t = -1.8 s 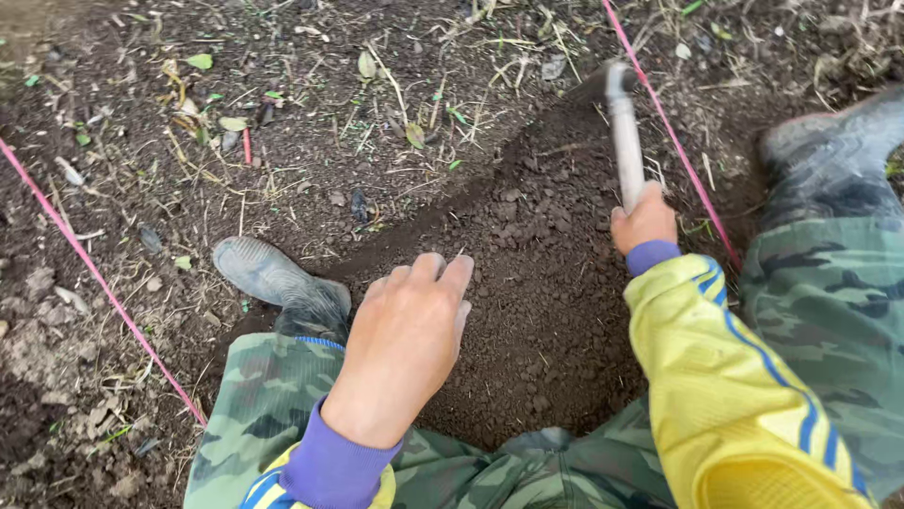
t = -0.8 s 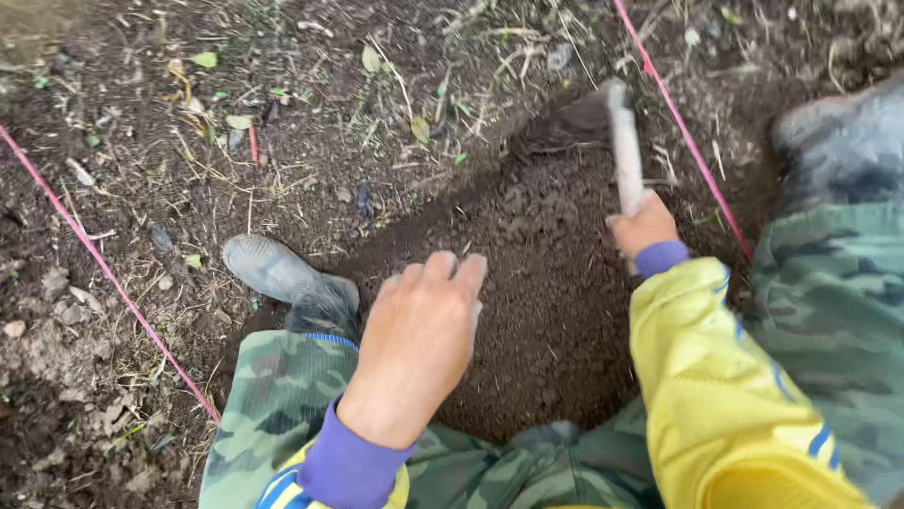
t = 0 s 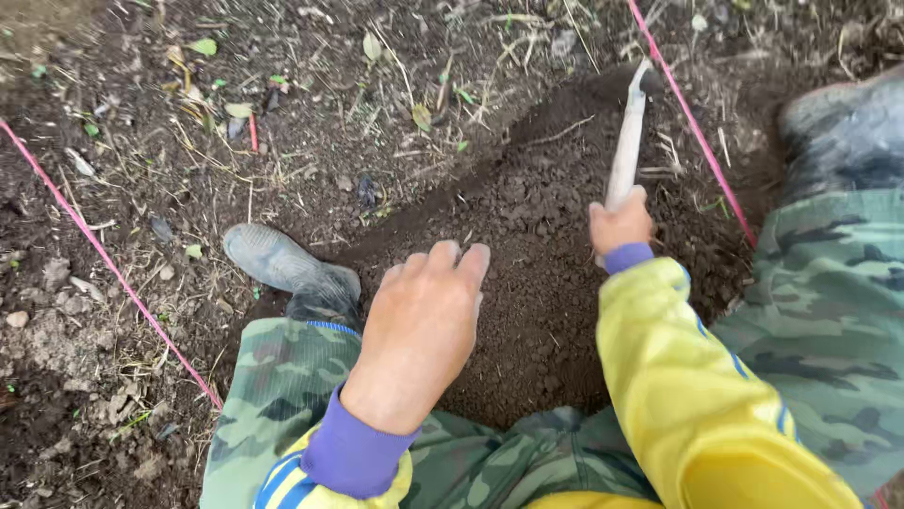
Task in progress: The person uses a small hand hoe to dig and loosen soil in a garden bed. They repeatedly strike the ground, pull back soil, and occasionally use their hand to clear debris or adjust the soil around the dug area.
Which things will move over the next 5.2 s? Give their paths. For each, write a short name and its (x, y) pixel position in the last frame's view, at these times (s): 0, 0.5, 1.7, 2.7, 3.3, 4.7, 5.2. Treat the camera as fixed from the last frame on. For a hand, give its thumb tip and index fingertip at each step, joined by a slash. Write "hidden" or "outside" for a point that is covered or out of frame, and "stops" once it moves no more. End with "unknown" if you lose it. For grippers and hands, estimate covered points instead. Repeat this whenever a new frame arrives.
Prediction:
small hand hoe with wooden handle: (627, 148) (636, 147) (621, 95) (607, 113) (616, 116) (609, 167) (541, 180)
left hand: (475, 297)/(479, 256) (470, 295)/(477, 264) (489, 309)/(492, 285) (490, 310)/(495, 289) (491, 311)/(497, 293) (433, 277)/(443, 246) (435, 269)/(441, 237)
right hand: (590, 194)/(623, 184) (586, 184)/(611, 189) (586, 157)/(615, 150) (591, 171)/(622, 157) (574, 180)/(600, 171) (566, 254)/(569, 252) (559, 269)/(578, 258)

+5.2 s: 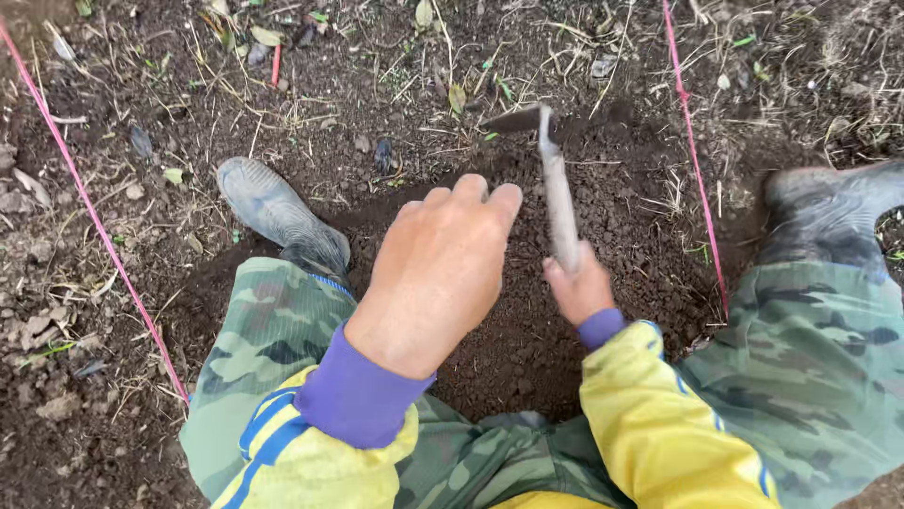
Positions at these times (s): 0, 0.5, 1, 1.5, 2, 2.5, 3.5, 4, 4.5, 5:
small hand hoe with wooden handle: (557, 191) (608, 193) (673, 205) (682, 226) (659, 235) (614, 259) (634, 268) stops
left hand: (481, 240)/(496, 210) (502, 242)/(500, 214) (503, 254)/(501, 228) (498, 251)/(493, 222) (499, 247)/(495, 216) (498, 245)/(494, 215) (495, 263)/(497, 221) stops
right hand: (556, 279)/(575, 272) (587, 267)/(608, 263) (628, 262)/(642, 272) (651, 317)/(675, 317) (652, 317)/(682, 315) (633, 315)/(658, 309) (557, 285)/(568, 258) (567, 289)/(568, 276) (538, 294)/(540, 284) (533, 276)/(537, 258)

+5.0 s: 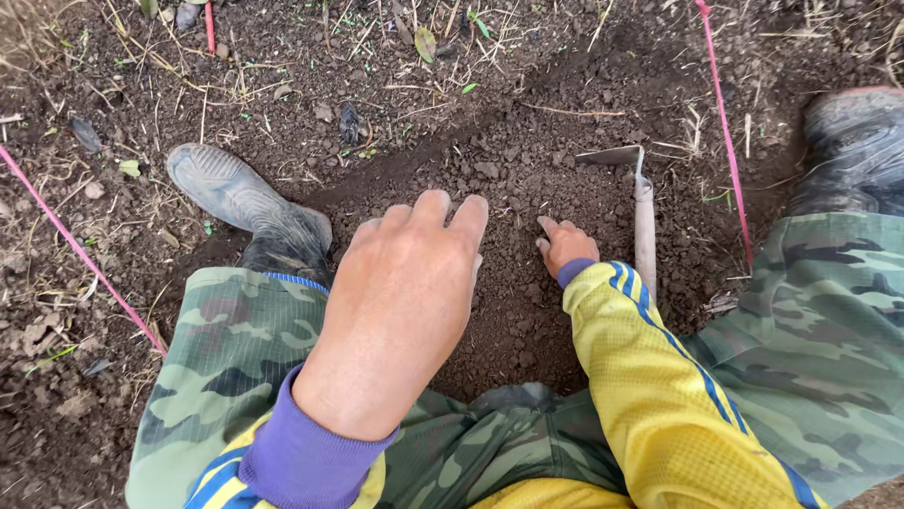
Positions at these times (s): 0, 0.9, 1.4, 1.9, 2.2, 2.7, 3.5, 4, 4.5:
left hand: (458, 252)/(465, 215) (444, 259)/(461, 218) (444, 254)/(458, 220) (440, 251)/(456, 212) (442, 248)/(459, 212) (443, 250)/(460, 210) (442, 256)/(459, 215) (457, 271)/(463, 225) (453, 256)/(462, 225)
right hand: (533, 236)/(536, 215) (515, 211)/(523, 191) (543, 283)/(541, 264) (565, 288)/(574, 273) (565, 278)/(571, 273) (539, 299)/(539, 277) (561, 278)/(561, 280) (440, 303)/(444, 292) (544, 249)/(552, 243)

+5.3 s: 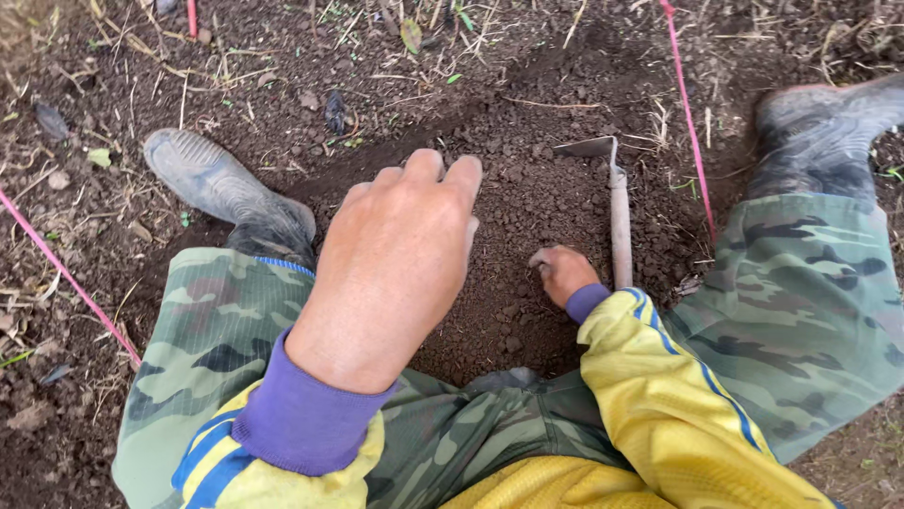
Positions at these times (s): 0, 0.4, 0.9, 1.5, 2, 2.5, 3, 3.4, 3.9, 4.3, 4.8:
small hand hoe with wooden handle: (620, 216) (620, 216) (620, 216) (629, 135) (582, 99) (511, 162) (519, 191) (516, 155) (517, 140) (519, 152) (523, 123)
left hand: (465, 225)/(461, 182) (465, 227)/(458, 181) (469, 218)/(459, 176) (453, 202)/(442, 151) (455, 201)/(442, 152) (450, 196)/(437, 150) (447, 205)/(437, 156) (453, 203)/(446, 157) (449, 207)/(445, 157) stops
right hand: (532, 266)/(524, 253) (527, 290)/(518, 284) (793, 170)/(821, 149) (589, 186)/(611, 182) (538, 172)/(563, 164) (536, 194)/(553, 179) (546, 234)/(558, 212) (539, 198)/(559, 183) (533, 188)/(552, 175) (535, 198)/(553, 179) (534, 179)/(555, 158)

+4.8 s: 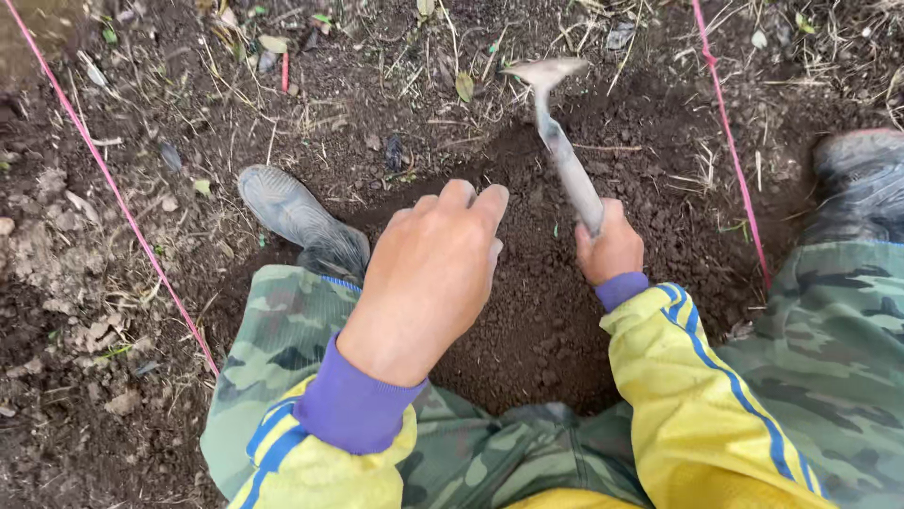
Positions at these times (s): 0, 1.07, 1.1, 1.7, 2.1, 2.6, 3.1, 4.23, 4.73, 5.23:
small hand hoe with wooden handle: (568, 165) (575, 174) (574, 174) (592, 155) (612, 155) (597, 167) (570, 193) (503, 271) stops
thin brown root twig: (605, 147) (605, 147) (605, 147) (605, 147) (605, 147) (605, 147) (605, 147) (605, 147) (573, 140) hidden
left hand: (490, 244)/(490, 205) (493, 251)/(494, 214) (493, 251)/(495, 213) (494, 252)/(498, 209) (495, 253)/(499, 212) (503, 258)/(510, 216) (502, 262)/(513, 217) (480, 263)/(500, 225) (493, 276)/(503, 214) (472, 264)/(482, 207)
right hand: (578, 218)/(599, 199) (585, 227)/(604, 216) (585, 227)/(603, 216) (607, 203)/(627, 192) (603, 207)/(625, 199) (584, 211)/(607, 201) (574, 251)/(590, 235) (515, 286)/(532, 276) (524, 200)/(515, 190) outside

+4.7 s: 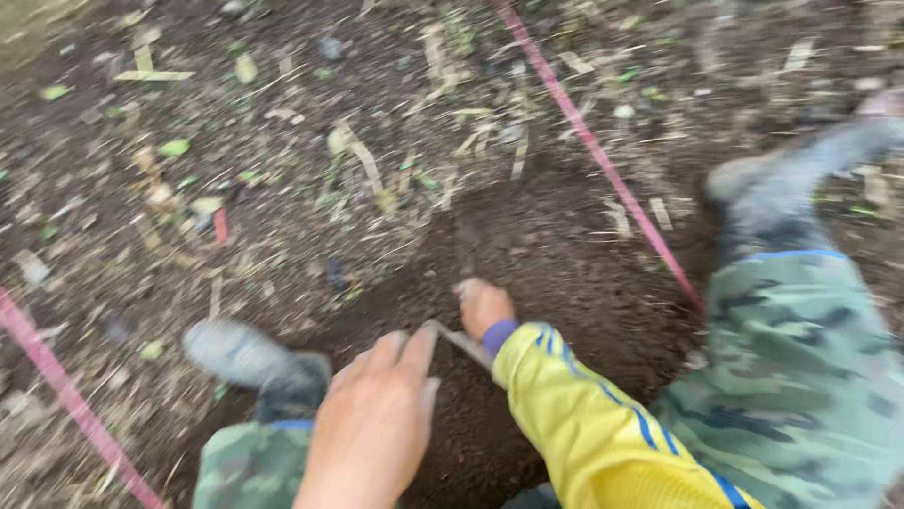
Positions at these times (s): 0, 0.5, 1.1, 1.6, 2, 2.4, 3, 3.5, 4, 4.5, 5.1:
small hand hoe with wooden handle: (463, 344) (463, 344) (480, 337) (581, 224) (532, 237) (511, 264) (563, 318) (582, 295) (549, 303) (591, 309) (535, 251)
left hand: (429, 390)/(426, 329) (417, 372)/(415, 315) (393, 360)/(384, 309) (395, 362)/(378, 320) (406, 365)/(391, 327) (412, 366)/(398, 335) (400, 365)/(396, 342) (408, 354)/(402, 331) (392, 353)/(389, 334) (399, 360)/(400, 339) (409, 349)/(398, 328)
right hand: (459, 291)/(450, 282) outside (498, 382)/(509, 359) (540, 267)/(563, 263) (508, 286)/(528, 269) (495, 315)/(509, 308) (573, 384)/(577, 360) (590, 367)/(604, 349) (557, 379)/(570, 358) (608, 386)/(621, 367) (530, 335)/(542, 308)

